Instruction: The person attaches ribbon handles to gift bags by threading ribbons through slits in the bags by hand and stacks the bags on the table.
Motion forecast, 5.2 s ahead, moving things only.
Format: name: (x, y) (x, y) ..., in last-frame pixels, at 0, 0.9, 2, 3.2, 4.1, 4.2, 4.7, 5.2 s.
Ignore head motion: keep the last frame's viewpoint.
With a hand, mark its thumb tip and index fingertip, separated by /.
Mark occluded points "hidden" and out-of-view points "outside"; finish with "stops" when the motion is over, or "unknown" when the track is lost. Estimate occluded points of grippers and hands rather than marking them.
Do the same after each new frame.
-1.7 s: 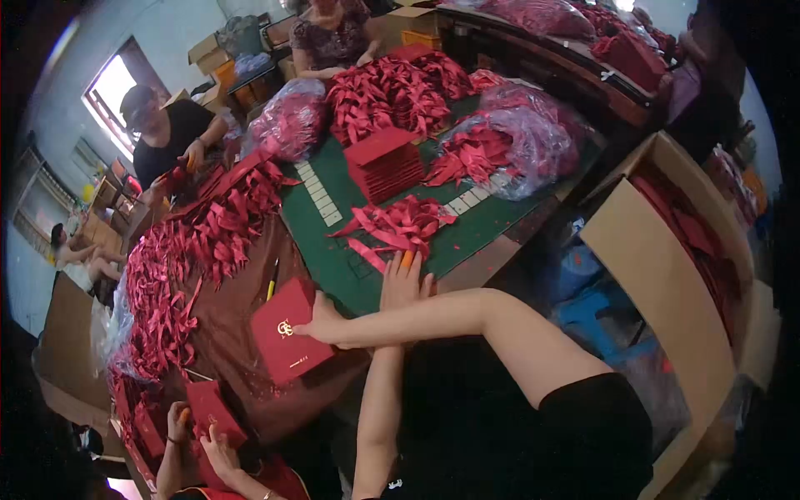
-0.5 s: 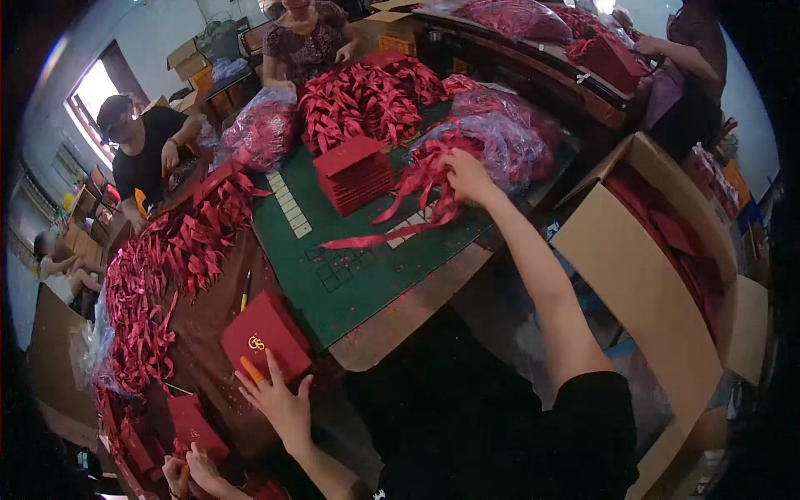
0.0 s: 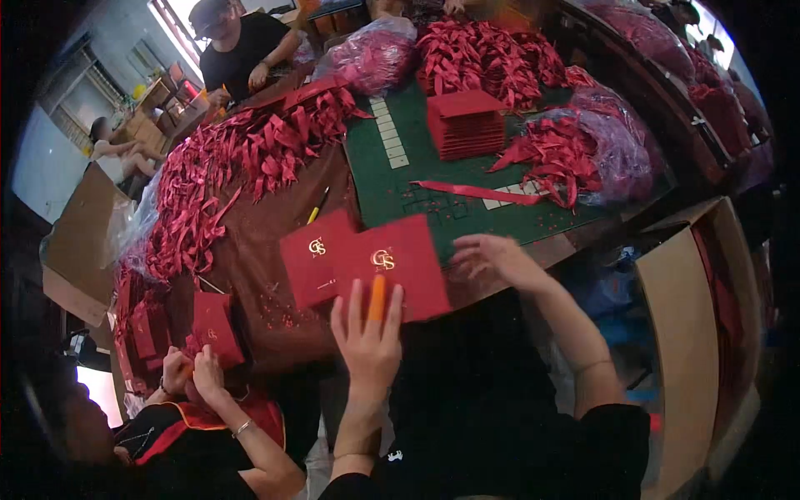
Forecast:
red gift bag with gold logo: (392, 270) (468, 280) (463, 289) (484, 268) (476, 260) (475, 260) (476, 260) (484, 258)
red satin ribbon: (475, 192) (503, 196) (514, 226) (537, 255) (437, 206) (436, 206) (444, 223) (455, 221)
left hand: (386, 312)/(396, 289) (456, 265)/(433, 247) (442, 261)/(432, 252) (461, 296)/(454, 266) (443, 231)/(433, 214) (443, 230)/(432, 214) (436, 243)/(438, 226) (446, 237)/(450, 229)
right hand: (477, 243)/(455, 248) (419, 189)/(421, 177) (461, 254)/(461, 243) (485, 309)/(483, 292) (444, 224)/(452, 224) (441, 223)/(452, 223) (454, 234)/(456, 228) (470, 229)/(468, 220)

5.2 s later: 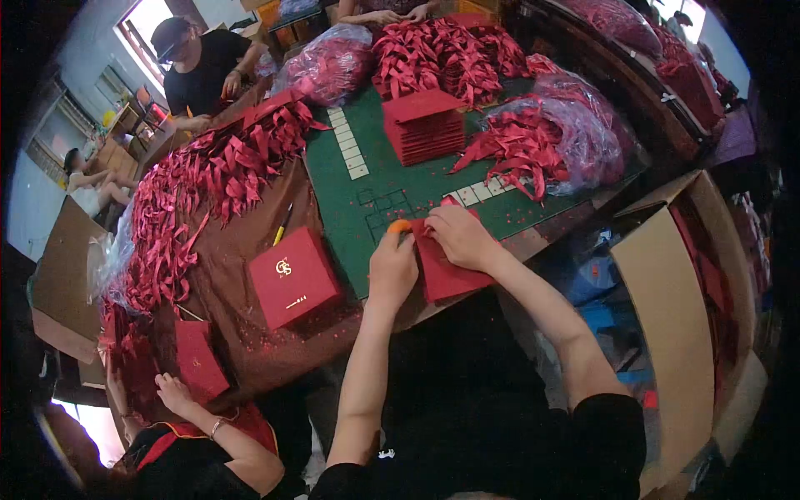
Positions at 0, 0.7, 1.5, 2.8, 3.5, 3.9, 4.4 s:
red satin ribbon: (418, 227) (416, 234) (391, 247) (446, 235) (439, 238) (443, 233) (446, 233)
left hand: (409, 246)/(412, 237) (405, 253)/(407, 246) (360, 258)/(354, 251) (445, 276)/(422, 250) (411, 285)/(402, 264) (417, 286)/(416, 275) (418, 289)/(417, 277)
right hand: (433, 235)/(430, 226) (436, 246)/(430, 232) (436, 239)/(435, 230) (498, 232)/(498, 226) (452, 257)/(435, 259) (446, 256)/(439, 262) (444, 276)/(446, 275)

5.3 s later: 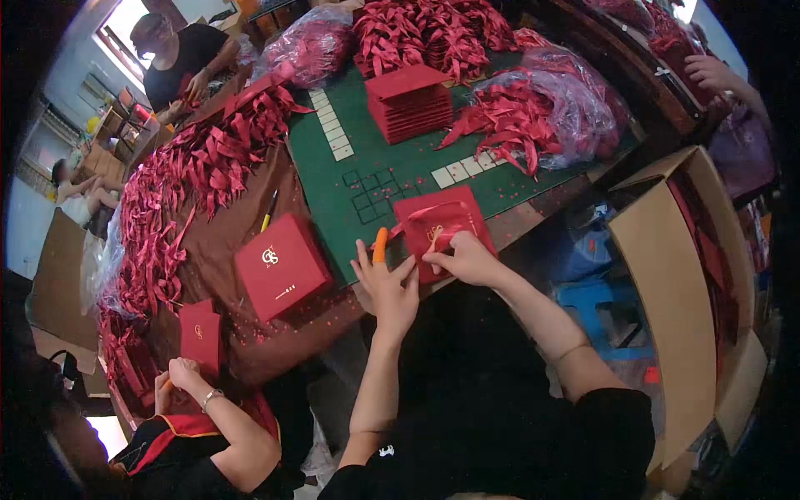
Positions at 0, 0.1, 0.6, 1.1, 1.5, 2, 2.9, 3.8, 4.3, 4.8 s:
red gift bag with gold logo: (442, 232) (443, 232) (443, 230) (427, 247) (428, 244) (427, 247) (464, 259) (451, 244) (455, 234) (455, 235)
red satin ribbon: (435, 210) (435, 209) (437, 218) (431, 246) (421, 252) (400, 276) (417, 275) (368, 282) stops
left hand: (415, 271)/(415, 258) (414, 271)/(416, 259) (411, 264)/(416, 256) (419, 291)/(421, 289) (399, 304)/(396, 302) (389, 312)/(391, 305) (370, 312)/(369, 300) (434, 258)/(428, 237) (441, 258)/(434, 238) (440, 259)/(433, 238)
right hand: (426, 259)/(433, 263) (424, 257)/(432, 262) (423, 257)/(429, 257) (456, 222)/(443, 242) (461, 209)/(441, 232) (464, 210)/(443, 229) (489, 256)/(474, 242) (412, 196)/(416, 179) (452, 159)/(449, 146) (465, 100)/(456, 101)

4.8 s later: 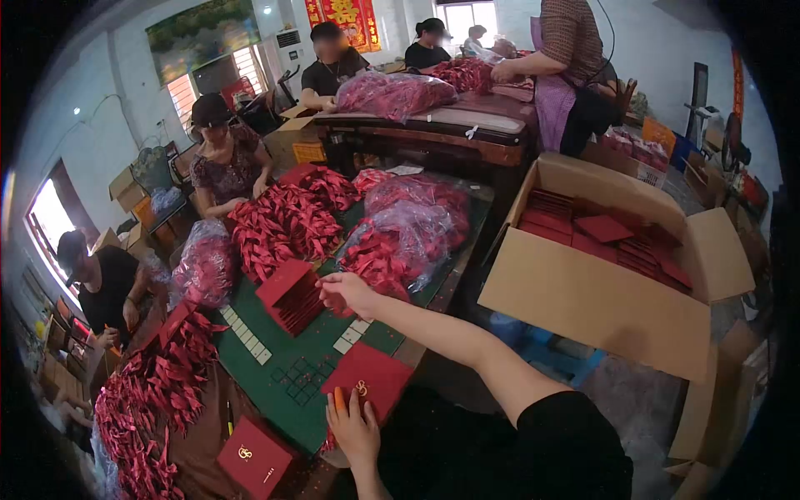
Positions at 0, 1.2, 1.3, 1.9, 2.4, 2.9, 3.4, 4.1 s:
red satin ribbon: (332, 297) (456, 385) (452, 392) (424, 404) (411, 408) (401, 395) (402, 397) (386, 392)
right hand: (324, 282)/(318, 286) (466, 402)/(438, 419) (459, 403)/(429, 420) (471, 362)/(451, 393) (360, 398)/(348, 400) (346, 376)/(341, 372) (351, 386)/(351, 382) (344, 389)/(345, 386)

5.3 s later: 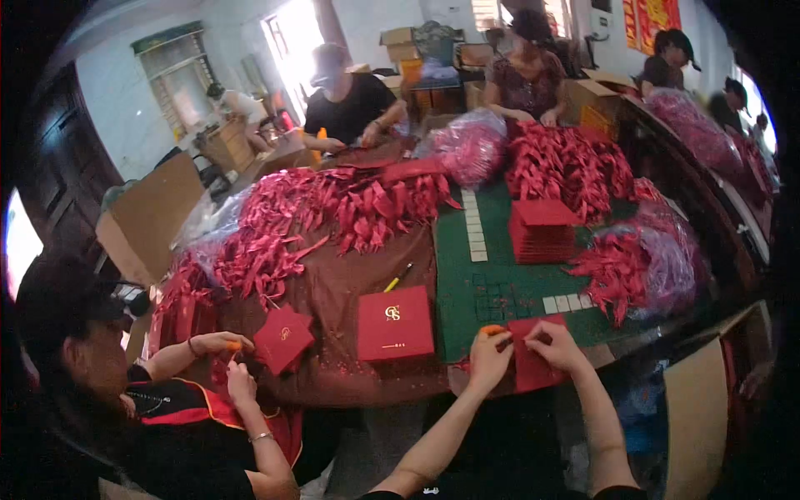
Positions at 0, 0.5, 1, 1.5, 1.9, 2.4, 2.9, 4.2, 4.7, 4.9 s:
red satin ribbon: (462, 364) (462, 364) (462, 364) (462, 364) (462, 364) (488, 372) (475, 362) (460, 356) stops
red satin ribbon: (550, 362) (518, 336) (514, 336) (520, 341) (522, 335) (489, 350) (526, 366) (534, 379) (531, 345) (531, 343)
left hand: (511, 344)/(508, 333) (511, 348)/(508, 336) (507, 348)/(503, 335) (511, 351)/(511, 337) (507, 347)/(509, 339) (466, 349)/(463, 343) (514, 383)/(516, 356) unknown
right hand: (528, 343)/(529, 342) (525, 341)/(527, 337) (521, 340)/(527, 336) (521, 345)/(525, 342) (522, 344)/(528, 329) (524, 339)/(530, 333) (520, 352)/(527, 347) (544, 407)/(537, 418) (531, 351)/(527, 351) (535, 352)/(535, 348)

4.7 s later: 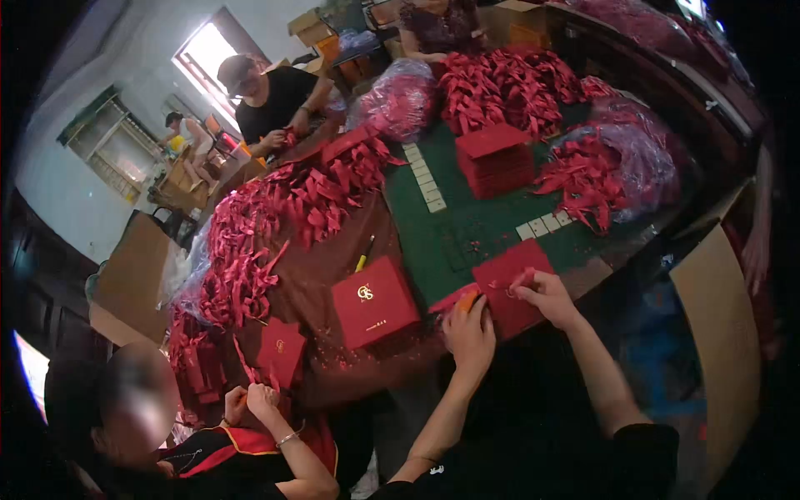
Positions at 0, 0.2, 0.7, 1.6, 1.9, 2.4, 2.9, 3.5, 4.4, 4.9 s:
red satin ribbon: (515, 282) (513, 281) (517, 279) (510, 287) (511, 288) (511, 287) (508, 287) (508, 286) (503, 293) (510, 293)
left hand: (487, 313)/(482, 297) (489, 314)/(483, 299) (491, 318)/(486, 309) (497, 322)/(493, 311) stops
right hand: (516, 289)/(513, 289) (520, 289)/(519, 284) (521, 301)/(523, 295) (509, 315)/(515, 311) (510, 315)/(516, 311) (510, 313)/(517, 310) (507, 315)/(513, 310) (505, 314)/(512, 311) (502, 315)/(507, 307) (505, 317)/(507, 302)

